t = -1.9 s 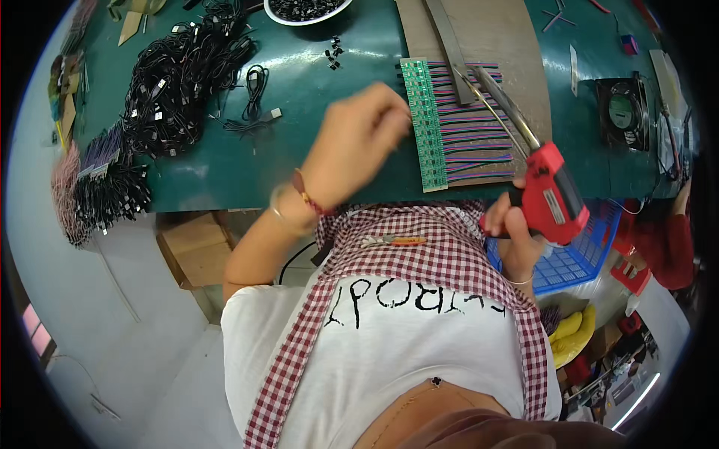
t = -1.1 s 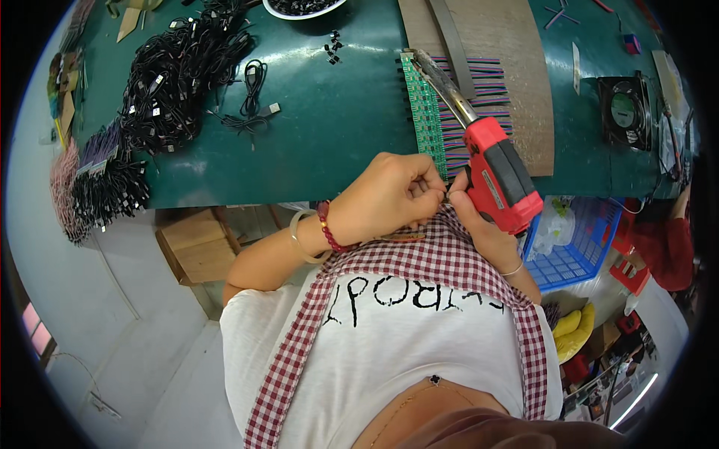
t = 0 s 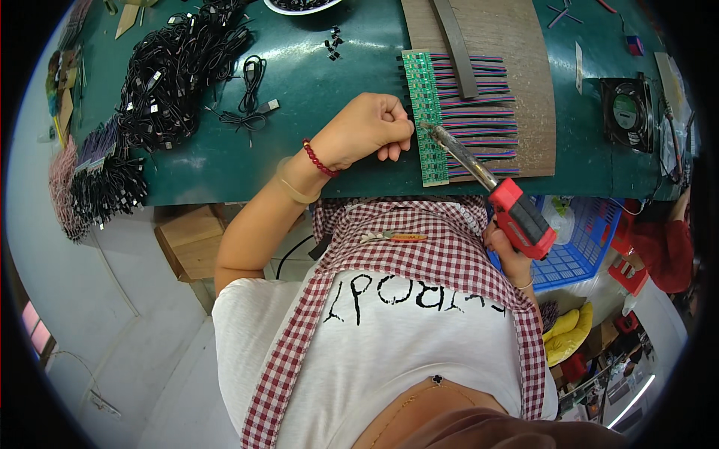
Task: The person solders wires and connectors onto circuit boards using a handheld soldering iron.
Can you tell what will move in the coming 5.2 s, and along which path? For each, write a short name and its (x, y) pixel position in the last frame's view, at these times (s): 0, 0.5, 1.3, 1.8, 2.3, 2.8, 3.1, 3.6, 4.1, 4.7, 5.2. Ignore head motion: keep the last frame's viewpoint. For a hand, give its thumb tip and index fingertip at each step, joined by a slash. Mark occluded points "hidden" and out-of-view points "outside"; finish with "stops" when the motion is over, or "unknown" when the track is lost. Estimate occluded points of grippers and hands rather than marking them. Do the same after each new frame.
red soldering gun: (513, 210) (516, 211) (550, 204) (550, 185) (509, 163) (535, 185) (522, 213) (515, 217) (512, 221) (512, 222) (534, 218)
small black connector: hidden hidden (331, 49) (388, 106) (455, 193) (415, 139) (416, 136) (416, 136) (416, 135) hidden hidden
left hand: (413, 128)/(403, 131) (413, 128)/(402, 130) (336, 53)/(320, 53) (387, 103)/(388, 108) (449, 192)/(446, 193) (413, 137)/(406, 145) (413, 136)/(405, 143) unknown
right hand: (485, 233)/(489, 225) (489, 234)/(490, 227) (527, 224)/(524, 196) (513, 211)/(519, 175) (456, 204)/(469, 164) (504, 210)/(507, 180) (493, 238)/(494, 228) (487, 239)/(489, 235) (484, 243)/(487, 238) (485, 243)/(487, 239) (505, 239)/(505, 218)

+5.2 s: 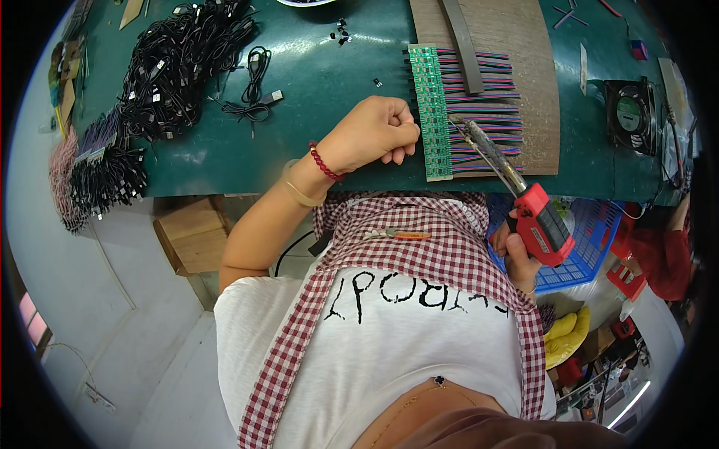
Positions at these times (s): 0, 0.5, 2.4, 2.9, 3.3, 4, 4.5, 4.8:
red soldering gun: (537, 217) (526, 216) (620, 191) (520, 164) (496, 170) (532, 217) (514, 219) (515, 223)
small black connector: (377, 82) (377, 82) (375, 80) (463, 199) (448, 200) (419, 140) stops
right hand: (508, 237)/(508, 216) (499, 238)/(504, 220) (597, 202)/(596, 170) (469, 202)/(488, 155) (456, 200)/(459, 190) (507, 244)/(508, 210) (488, 243)/(490, 231) (490, 244)/(493, 236)

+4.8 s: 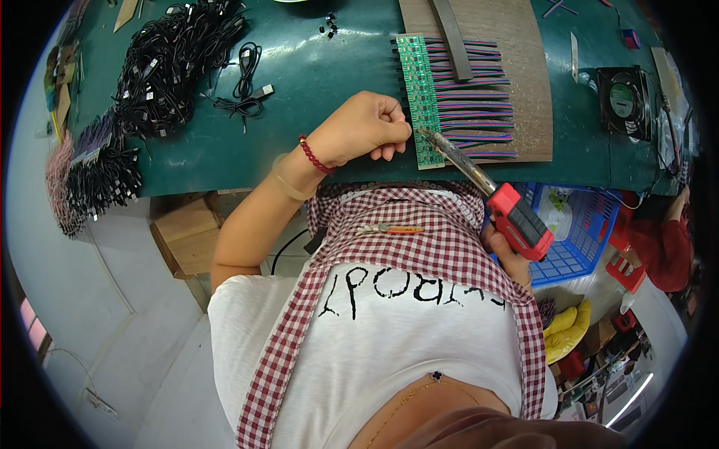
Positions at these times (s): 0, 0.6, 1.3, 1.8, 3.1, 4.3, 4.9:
red soldering gun: (511, 213) (512, 214) (534, 208) (552, 206) (507, 154) (519, 214) (510, 215)
small black connector: hidden hidden hidden hidden (446, 189) (412, 137) (414, 137)
left hand: (409, 131)/(401, 136) (411, 130)/(401, 136) (410, 136)/(402, 139) (368, 24)/(361, 0) (439, 194)/(440, 183) (412, 139)/(401, 146) (413, 139)/(400, 144)
right hand: (486, 235)/(489, 227) (484, 237)/(484, 227) (511, 232)/(507, 201) (529, 225)/(525, 191) (448, 194)/(464, 150) (491, 238)/(494, 229) (484, 238)/(488, 231)

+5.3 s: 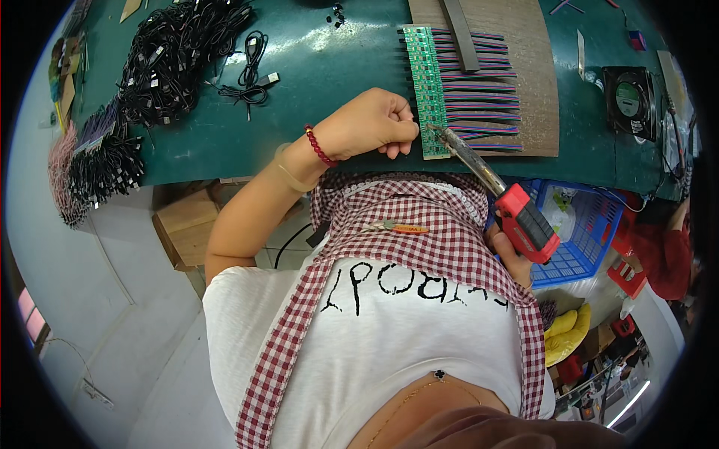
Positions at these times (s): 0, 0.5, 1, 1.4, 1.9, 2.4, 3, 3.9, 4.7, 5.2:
red soldering gun: (519, 216) (524, 219) (543, 213) (554, 208) (534, 157) (504, 152) (536, 189) (513, 220) (523, 224) (543, 221)
small black connector: hidden hidden hidden (337, 17) (470, 168) (454, 184) (419, 142) stops
left hand: (418, 130)/(407, 136) (419, 131)/(407, 137) (416, 131)/(404, 135) (341, 24)/(328, 25) (463, 166)/(464, 158) (448, 183)/(445, 182) (417, 142)/(409, 151) (417, 140)/(407, 143) stops
right hand: (489, 237)/(493, 228) (492, 238)/(495, 229) (512, 232)/(514, 205) (523, 224)/(528, 193) (473, 188)/(495, 144) (459, 182)/(468, 171) (503, 210)/(512, 176) (487, 239)/(492, 231) (493, 245)/(498, 232) (511, 239)/(513, 216)

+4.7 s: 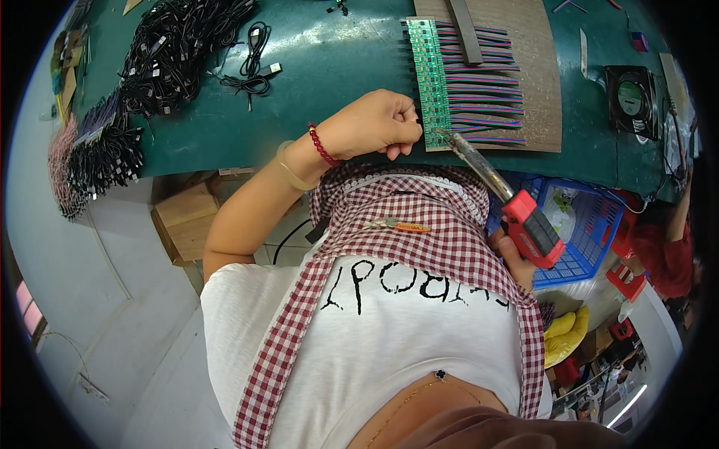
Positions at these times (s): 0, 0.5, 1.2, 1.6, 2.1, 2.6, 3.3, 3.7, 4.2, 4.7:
red soldering gun: (525, 220) (544, 217) (568, 199) (526, 159) (499, 156) (536, 210) (516, 224) (521, 221) (537, 224) (555, 213)
small black connector: hidden hidden (342, 16) (466, 170) (448, 183) (423, 141) stops
left hand: (420, 132)/(411, 138) (419, 133)/(409, 136) (348, 29)/(338, 25) (462, 168)/(451, 164) (440, 182)/(436, 172) (423, 138)/(412, 147) (424, 140)/(413, 146) (422, 140)/(412, 146) stops
right hand: (494, 241)/(499, 228) (513, 234)/(515, 211) (535, 215)/(539, 183) (463, 190)/(481, 149) (458, 185)/(461, 177) (506, 230)/(510, 196) (489, 242)/(492, 237) (493, 243)/(494, 234) (507, 243)/(509, 221) (531, 234)/(526, 204)

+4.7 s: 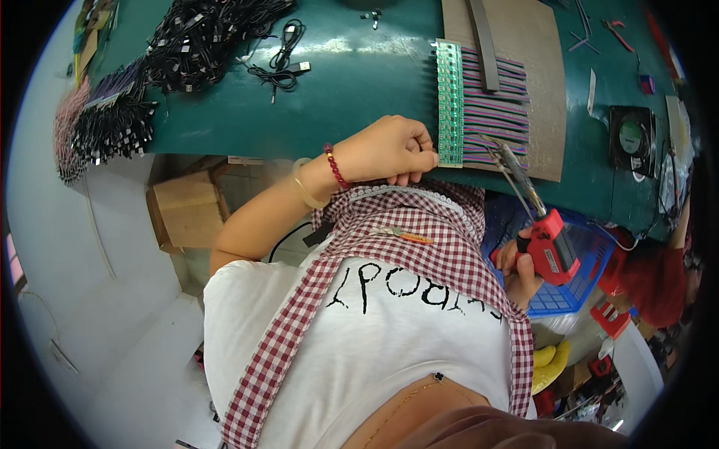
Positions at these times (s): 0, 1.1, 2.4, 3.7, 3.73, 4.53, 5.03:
red soldering gun: (550, 239) (527, 81) (530, 112) (544, 156) (543, 157) (544, 161) (534, 160)
coiled black USB cable: (274, 76) (358, 193) hidden (351, 63) (351, 63) (358, 55) (359, 58)
left hand: (433, 161)/(425, 163) (459, 131)/(453, 144) (457, 138)/(453, 144) (445, 56)/(442, 52) stops
right hand: (526, 257)/(524, 228) (484, 118)/(482, 105) (478, 144)/(485, 128) (517, 176)/(519, 163) (517, 177)/(519, 164) (517, 181)/(523, 163) (506, 182)/(515, 170)

